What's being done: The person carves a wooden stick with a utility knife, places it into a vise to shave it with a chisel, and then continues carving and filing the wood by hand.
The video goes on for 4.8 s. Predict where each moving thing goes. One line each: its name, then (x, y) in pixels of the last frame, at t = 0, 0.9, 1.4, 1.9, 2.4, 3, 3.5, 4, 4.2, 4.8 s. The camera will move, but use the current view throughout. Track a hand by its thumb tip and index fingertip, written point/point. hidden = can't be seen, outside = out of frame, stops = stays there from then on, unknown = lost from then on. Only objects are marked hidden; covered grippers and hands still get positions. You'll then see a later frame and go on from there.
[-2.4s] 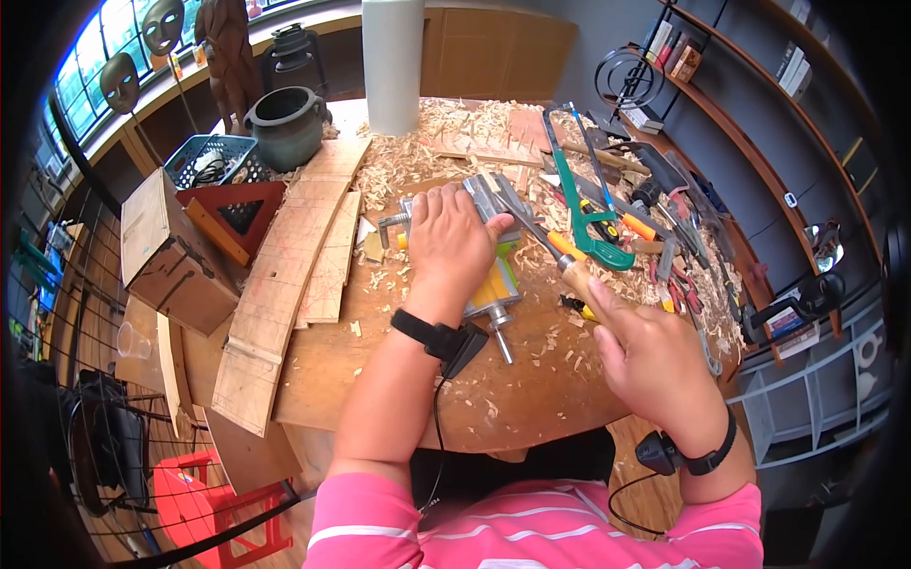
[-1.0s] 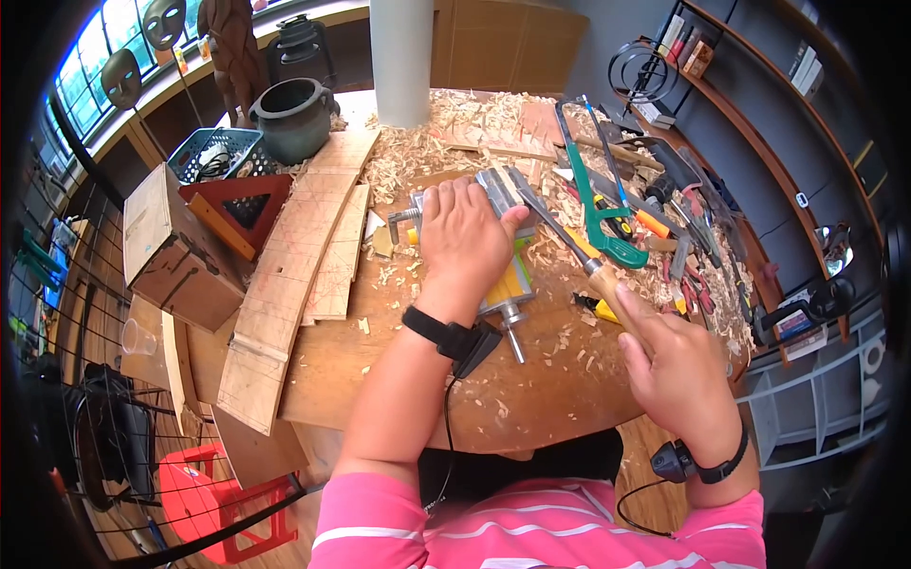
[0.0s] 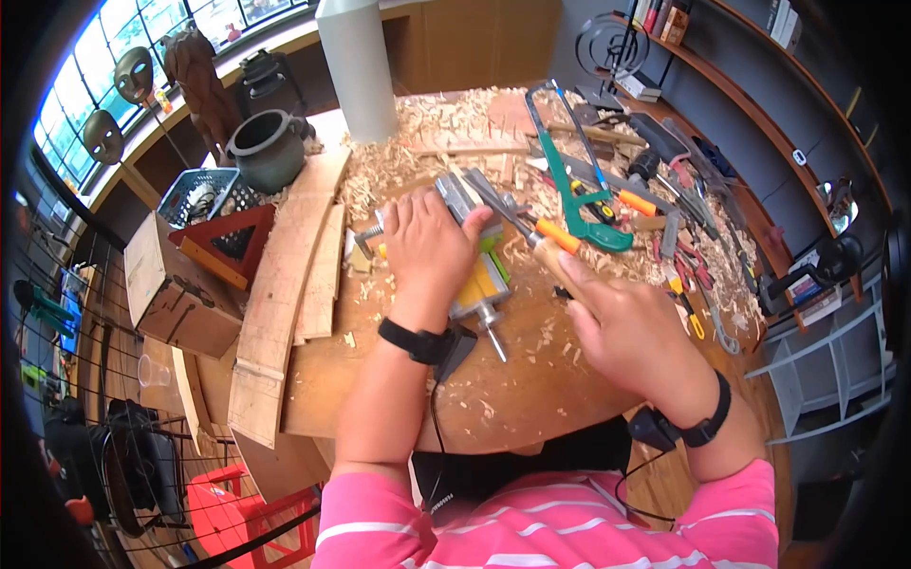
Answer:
wooden-handled metal file: (531, 239) (543, 235) (537, 221) (681, 252) (644, 247) stops
metal vise with green and yellow base: (475, 246) (475, 246) (475, 246) (475, 246) (467, 233) (453, 238) (448, 238) stops
left hand: (482, 211)/(435, 193) (485, 211)/(434, 199) (487, 212)/(433, 197) (484, 214)/(433, 198) (473, 206)/(427, 180) (453, 165)/(452, 161) (409, 220)/(393, 207) (415, 249)/(386, 236) (382, 247)/(375, 256) (378, 244)/(369, 261)
right hand: (581, 314)/(569, 255) (601, 305)/(586, 255) (591, 286)/(573, 235) (702, 302)/(709, 280) (669, 286)/(678, 275) (668, 282)/(674, 271) (670, 281)/(678, 266) (569, 246)/(572, 227) (463, 169)/(473, 162) (419, 162)/(425, 175)

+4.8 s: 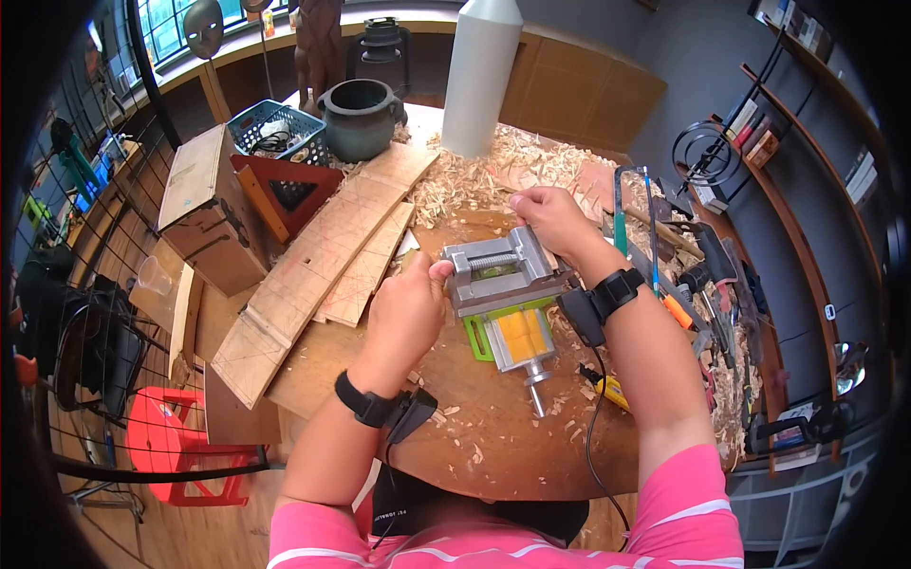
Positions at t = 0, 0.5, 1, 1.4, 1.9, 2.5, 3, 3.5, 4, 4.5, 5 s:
thin carved wooden stick: (535, 235) (586, 329) (567, 446) (471, 448) (476, 446) (465, 425) (463, 408) (493, 400) (504, 399) (463, 390) (465, 386)
yellow utility knife: (609, 388) (609, 388) (609, 388) (616, 389) (630, 385) (546, 471) (504, 460) (524, 419) (514, 408) (469, 400) (460, 403)
left hand: (445, 263)/(427, 275) (447, 316)/(449, 310) (548, 434)/(556, 410) (446, 445)/(447, 424) (445, 445)/(450, 423) (437, 439)/(431, 432) (432, 425)/(427, 417) (472, 431)/(478, 401) (483, 436)/(493, 402) (436, 425)/(448, 404) (437, 413)/(446, 400)
right hand: (509, 199)/(508, 213) (576, 263)/(553, 263) (556, 417)/(545, 402) (621, 405)/(628, 388) (635, 403)/(635, 383) (556, 481)/(548, 455) (496, 453)/(489, 447) (518, 424)/(507, 411) (511, 425)/(504, 407) (457, 411)/(458, 409) (446, 412)/(459, 417)

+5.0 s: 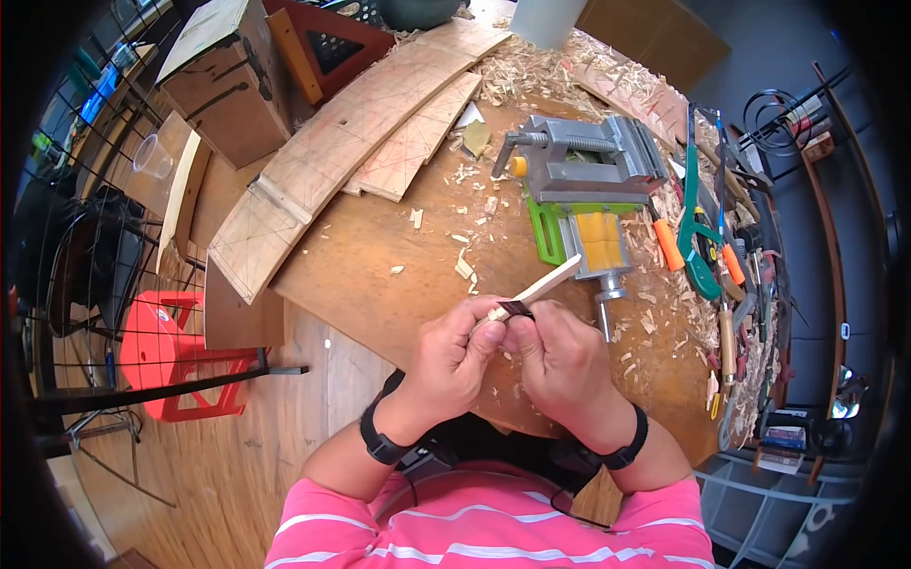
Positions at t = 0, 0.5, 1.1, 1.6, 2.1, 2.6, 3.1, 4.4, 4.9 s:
thin carved wooden stick: (532, 290) (526, 293) (530, 278) (537, 281) (534, 280) (524, 276) stops
yellow utility knife: (522, 312) (512, 315) (552, 299) (533, 307) (554, 288) (535, 287) (516, 289) (516, 304) (569, 288)
left hand: (499, 321)/(509, 305) (494, 322)/(506, 309) (491, 312)/(515, 284) (502, 319)/(522, 299) (499, 313)/(521, 291) (491, 309)/(514, 287) (488, 302)/(510, 284) (487, 304)/(509, 290) (490, 306)/(514, 284)
right hand: (514, 320)/(526, 329) (506, 324)/(517, 339) (542, 309)/(540, 305) (519, 317)/(531, 326) (540, 300)/(548, 304) (519, 300)/(536, 307) (502, 302)/(513, 317) (510, 317)/(517, 321) (557, 296)/(554, 285)

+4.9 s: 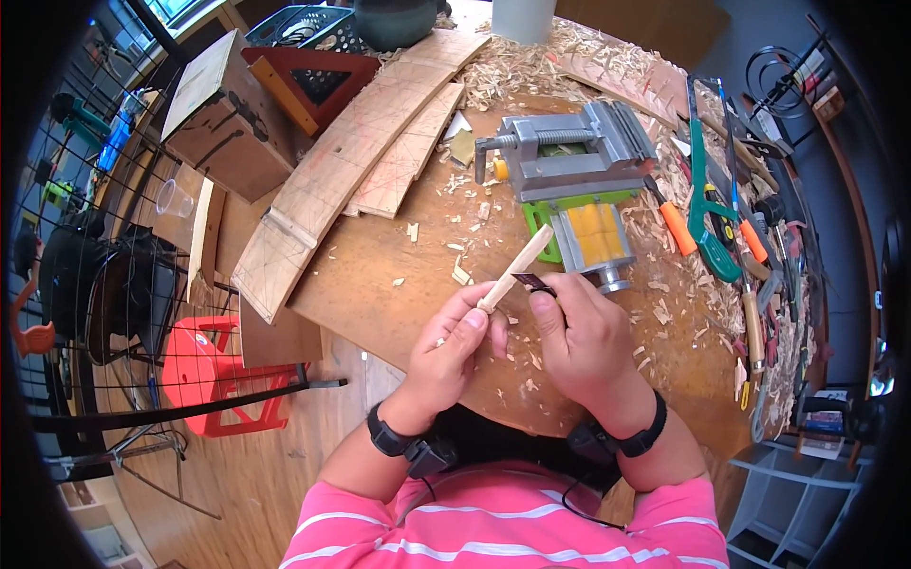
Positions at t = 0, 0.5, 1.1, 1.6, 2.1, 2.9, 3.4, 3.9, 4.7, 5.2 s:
thin carved wooden stick: (510, 276) (520, 284) (521, 284) (517, 284) (521, 290) (530, 287) (522, 289) (535, 283) stops
yellow utility knife: (539, 287) (535, 296) (516, 309) (508, 310) (509, 312) (532, 298) (521, 299) (532, 294) (512, 306) (550, 280)
left hand: (476, 310)/(505, 286) (479, 312)/(517, 298) (487, 316)/(514, 303) (482, 313)/(507, 303) (491, 315)/(510, 304) (505, 323)/(519, 296) (498, 319)/(512, 301) (507, 314)/(527, 294) (500, 308)/(519, 303) (501, 317)/(524, 299)
right hand: (539, 295)/(538, 285) (531, 307)/(537, 299) (512, 322)/(528, 325) (502, 324)/(521, 327) (507, 328)/(522, 329) (529, 308)/(544, 312) (512, 313)/(530, 316) (530, 303)/(544, 310) (510, 318)/(526, 322) (548, 289)/(554, 293)

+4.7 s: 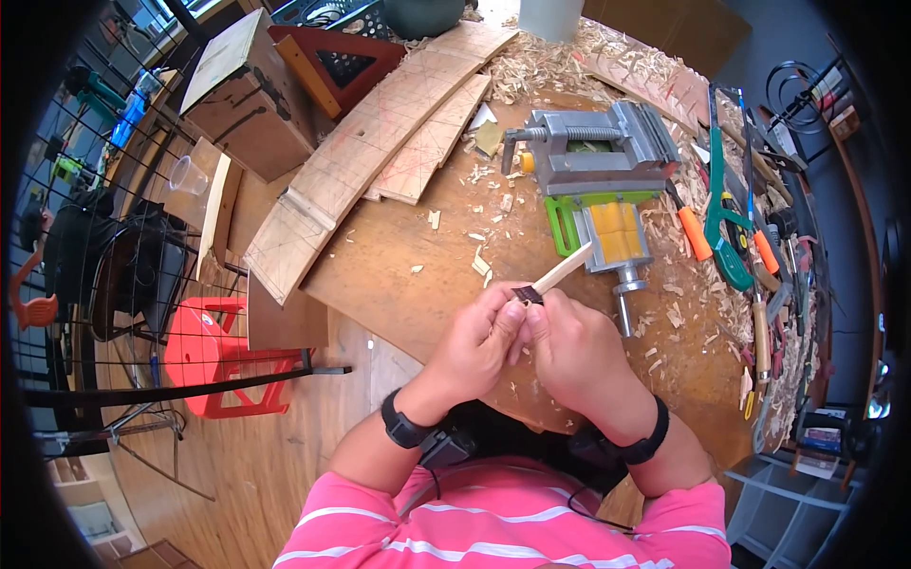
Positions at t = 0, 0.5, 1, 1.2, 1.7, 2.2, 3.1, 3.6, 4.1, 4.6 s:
yellow utility knife: (532, 299) (573, 275) (565, 287) (573, 285) (542, 301) (572, 276) (594, 266) (584, 265) (573, 268) (579, 312)
left hand: (520, 300)/(539, 297) (522, 309)/(544, 293) (521, 320)/(545, 294) (524, 316)/(544, 289) (537, 311)/(549, 284) (536, 320)/(551, 283) (539, 319)/(547, 286) (534, 323)/(542, 287) (530, 316)/(544, 284) (527, 309)/(548, 282)
right hand: (530, 310)/(545, 316) (570, 283)/(575, 288) (570, 294)/(564, 289) (576, 292)/(569, 290) (548, 302)/(555, 308) (573, 280)/(577, 288) (598, 270)/(595, 280) (583, 271)/(585, 286) (568, 273)/(568, 285) (575, 265)/(566, 288)

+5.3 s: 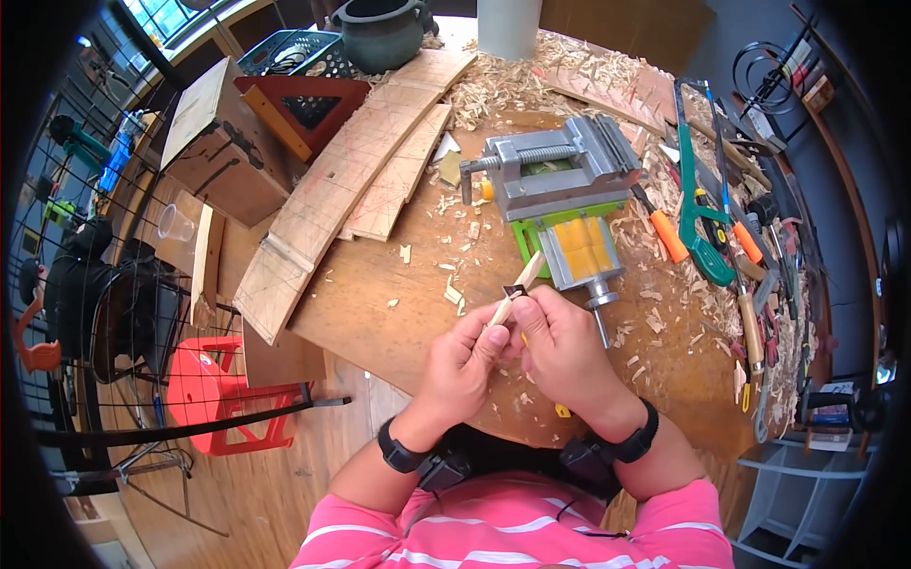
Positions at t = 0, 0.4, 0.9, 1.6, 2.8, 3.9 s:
thin carved wooden stick: (512, 294) (516, 304) (514, 294) (505, 287) (646, 271) (672, 253)
yellow utility knife: (527, 337) (544, 282) (503, 311) (557, 300) (728, 276) (715, 251)
left hand: (504, 329)/(515, 306) (502, 331)/(516, 299) (497, 326)/(504, 300) (475, 317)/(500, 311) (630, 287)/(648, 276) (659, 285)/(662, 257)
right hand: (518, 300)/(517, 318) (543, 287)/(548, 300) (510, 311)/(515, 314) (549, 299)/(552, 286) (712, 289)/(726, 259) (713, 257)/(708, 236)

